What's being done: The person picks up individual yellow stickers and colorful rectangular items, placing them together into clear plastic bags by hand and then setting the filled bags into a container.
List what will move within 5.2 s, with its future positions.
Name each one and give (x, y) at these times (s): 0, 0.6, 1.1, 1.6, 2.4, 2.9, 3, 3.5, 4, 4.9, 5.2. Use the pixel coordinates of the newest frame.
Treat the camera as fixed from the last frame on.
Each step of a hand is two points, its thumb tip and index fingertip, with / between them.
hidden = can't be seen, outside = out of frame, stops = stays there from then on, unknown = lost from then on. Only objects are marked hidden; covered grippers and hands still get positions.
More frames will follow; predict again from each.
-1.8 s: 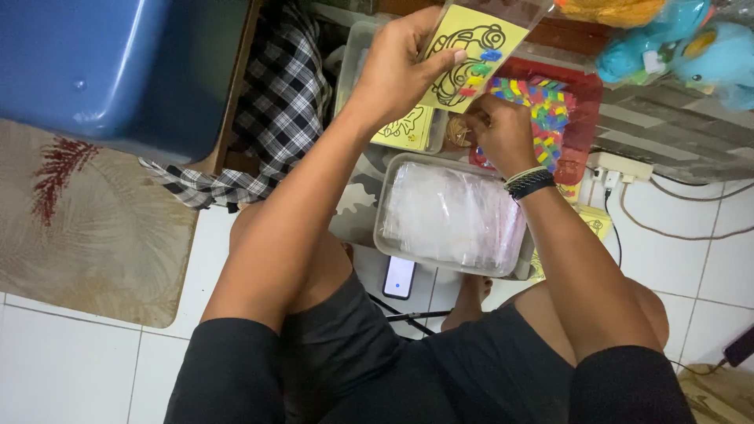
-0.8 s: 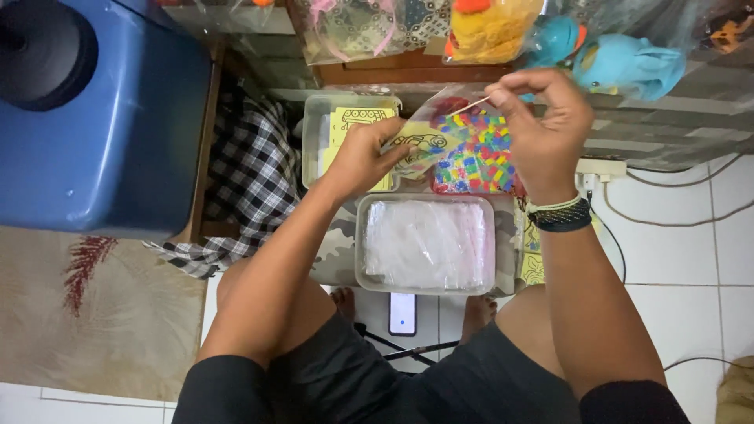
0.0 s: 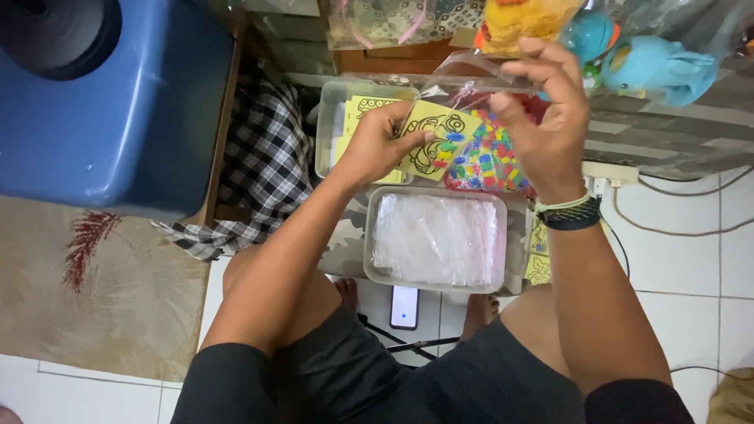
clear bag with yellow car card and colour strip: (438, 139) (434, 144) (427, 139) (431, 139) (430, 128) (428, 133) (429, 132) (437, 129) (451, 128) (593, 198) (618, 211)
left hand: (429, 138)/(428, 130) (435, 134)/(436, 113) (422, 118)/(427, 117) (407, 100)/(411, 66) (412, 114)/(416, 92) (411, 113)/(410, 107) (411, 115)/(407, 110) (413, 116)/(411, 106) (419, 119)/(414, 119) (427, 223)/(436, 214) (420, 232)/(432, 214)
right hand: (491, 98)/(503, 73) (454, 127)/(460, 126) (456, 125)/(457, 119) (476, 109)/(466, 117) (465, 124)/(466, 89) (466, 120)/(468, 116) (467, 121)/(469, 116) (472, 109)/(478, 100) (484, 125)/(489, 118) (649, 211)/(646, 202) (626, 234)/(621, 227)

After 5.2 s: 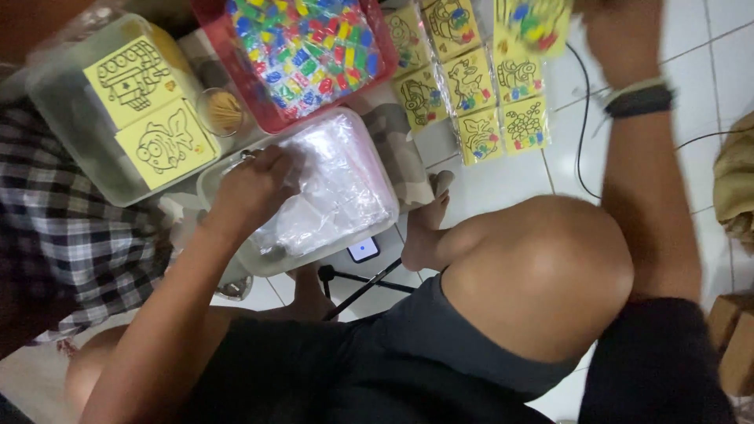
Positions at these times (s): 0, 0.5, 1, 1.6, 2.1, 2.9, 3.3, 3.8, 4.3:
clear bag with yellow car card and colour strip: (533, 18) (476, 79) (463, 87) stops
clear plastic bag: hidden hidden (288, 180) (223, 186) (62, 195) (78, 216) (88, 204) (27, 161) outside
left hand: (290, 195)/(290, 165) (280, 194)/(282, 162) (273, 190)/(273, 169) (210, 220)/(209, 211) (72, 218)/(52, 204) (100, 192)/(82, 170) (107, 188)/(87, 165) (45, 190)/(24, 172) outside
right hand: (559, 42)/(549, 37) (500, 69)/(497, 69) (501, 45)/(503, 50) (175, 117)/(128, 73) (57, 175)/(33, 141) (41, 231)/outside (75, 217)/(20, 187) (48, 151)/(4, 138) (166, 139)/(149, 136)

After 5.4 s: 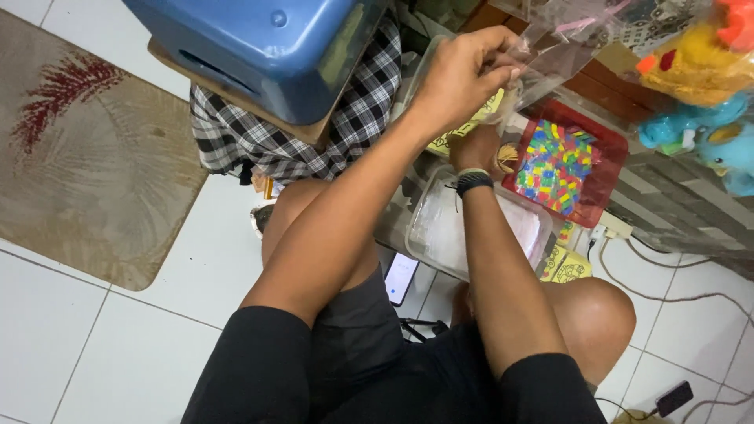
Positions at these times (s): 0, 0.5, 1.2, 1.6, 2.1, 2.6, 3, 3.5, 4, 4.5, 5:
yellow fish card: (445, 140) (569, 135) (733, 177) (680, 172) (642, 172) (653, 166) (649, 163) (627, 180) (618, 178) (596, 184) (565, 187)
clear plastic bag: (548, 59) (560, 57) (566, 178) (557, 182) (537, 188) (531, 189) (550, 181) (544, 181) (580, 169) (566, 171) (544, 177)
left hand: (508, 79)/(521, 56) (519, 74)/(525, 60) (555, 176)/(565, 170) (540, 178)/(553, 168) (533, 181)/(543, 173) (533, 176)/(547, 165) (537, 178)/(553, 172) (529, 176)/(541, 164) (541, 170)/(553, 159) (545, 170)/(555, 156) (547, 177)/(565, 161)
right hand: (452, 140)/(470, 138) (589, 152)/(596, 132) (700, 187)/(702, 190) (672, 183)/(667, 183) (658, 170)/(646, 166) (672, 168)/(673, 146) (664, 171)/(682, 170) (630, 169)/(645, 164) (632, 172)/(643, 166) (599, 178)/(619, 170) (563, 182)/(573, 178)

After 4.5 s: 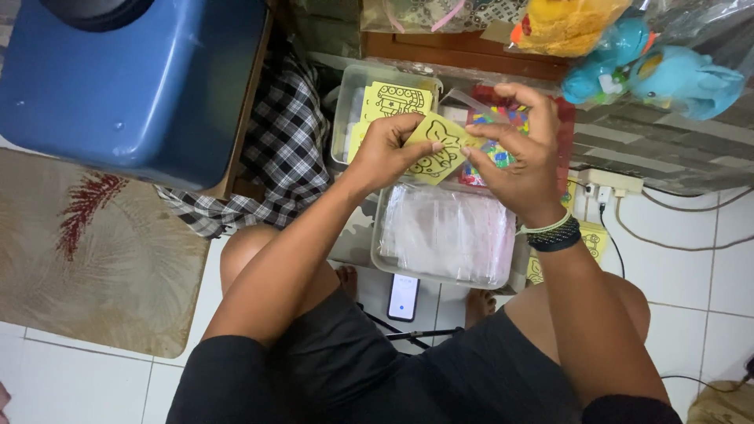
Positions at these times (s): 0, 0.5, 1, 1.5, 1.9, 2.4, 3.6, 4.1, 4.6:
yellow fish card: (436, 148) (425, 160) (433, 153) (420, 138) (423, 140) (442, 144) (433, 146) (418, 115) (421, 115)
clear plastic bag: (442, 144) (434, 154) (444, 146) (434, 123) (435, 127) (454, 137) (442, 140) (427, 107) (430, 105)
strip of colourful rectangular packets: hidden hidden hidden hidden (502, 164) (568, 119) (466, 136) (421, 111) (424, 114)
left hand: (435, 148)/(439, 133) (437, 154)/(444, 135) (424, 155)/(430, 147) (412, 139)/(408, 133) (411, 143)/(404, 137) (431, 145)/(430, 139) (429, 151)/(428, 142) (407, 119)/(413, 103) (408, 120)/(414, 103)
right hand: (461, 141)/(467, 128) (455, 153)/(460, 147) (469, 146)/(472, 144) (510, 142)/(504, 137) (504, 168)/(504, 156) (586, 119)/(608, 119) (497, 120)/(498, 109) (472, 163)/(449, 154) (457, 170)/(441, 163)

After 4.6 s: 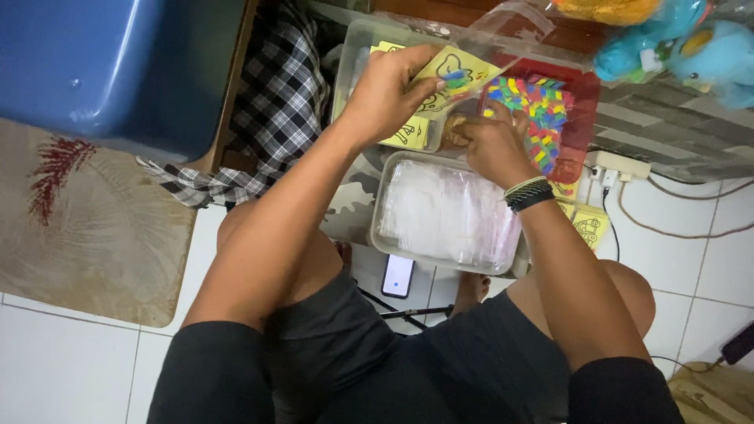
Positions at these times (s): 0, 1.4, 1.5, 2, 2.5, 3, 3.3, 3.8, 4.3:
yellow fish card: (449, 81) (482, 96) (491, 109) (523, 129) (518, 117) (513, 115) (509, 121) (513, 116) (533, 122)
clear plastic bag: (461, 71) (499, 85) (507, 99) (530, 122) (535, 104) (522, 108) (515, 114) (520, 108) (544, 106)
strip of colourful rectangular packets: (452, 80) (492, 95) (498, 107) (529, 133) (521, 114) hidden hidden hidden (524, 145)
wooden toothpick: hidden (612, 91) (622, 92) (568, 102) hidden hidden hidden hidden hidden
left hand: (433, 87)/(442, 67) (466, 102)/(477, 83) (476, 114)/(484, 98) (507, 137)/(520, 124) (504, 120)/(512, 111) (508, 124)/(527, 99) (515, 97)/(520, 98) (523, 91)/(533, 78) (521, 122)/(578, 29)
right hand: (474, 145)/(457, 137) (630, 87)/(668, 82) (642, 89)/(680, 88) (563, 109)/(579, 104) (611, 102)/(625, 69) (557, 112)/(565, 110) (546, 117)/(555, 114) (551, 106)/(558, 103) (595, 92)/(580, 102)

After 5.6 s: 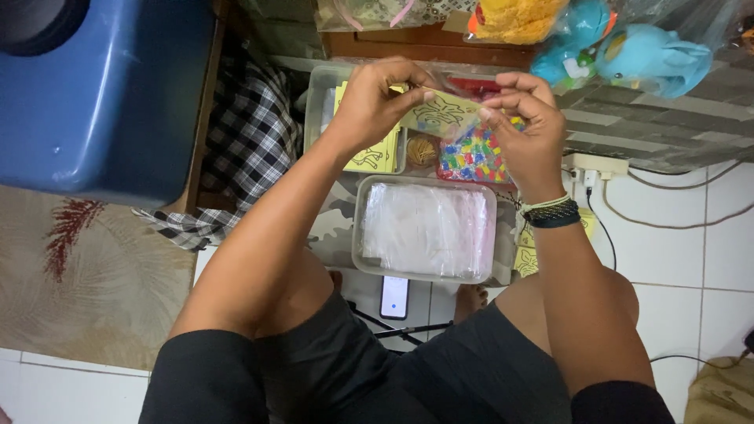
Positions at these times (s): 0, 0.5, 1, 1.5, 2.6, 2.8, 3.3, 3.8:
yellow fish card: (441, 114) (457, 121) (540, 136) (577, 216) (539, 184) (539, 178) (539, 178) hidden
clear plastic bag: (441, 114) (457, 121) (540, 136) (577, 216) (539, 184) (539, 178) (539, 178) hidden
strip of colourful rectangular packets: hidden (454, 143) (539, 163) (568, 231) hidden hidden hidden hidden
yellow deer card: (371, 155) (371, 155) (371, 155) (371, 155) (371, 155) (371, 155) (371, 155) (357, 144)
left hand: (430, 97)/(432, 90) (440, 93)/(441, 92) (447, 110)/(454, 102) (377, 165)/(398, 154) (383, 149)/(391, 142) (368, 139)/(374, 128) (341, 157)/(336, 124) (338, 147)/(332, 112)
right hand: (482, 115)/(484, 107) (493, 118)/(499, 97) (585, 131)/(591, 118) (596, 213)/(601, 210) (515, 173)/(522, 163) (529, 181)/(528, 172) (557, 129)/(558, 102) (458, 186)/(454, 170)

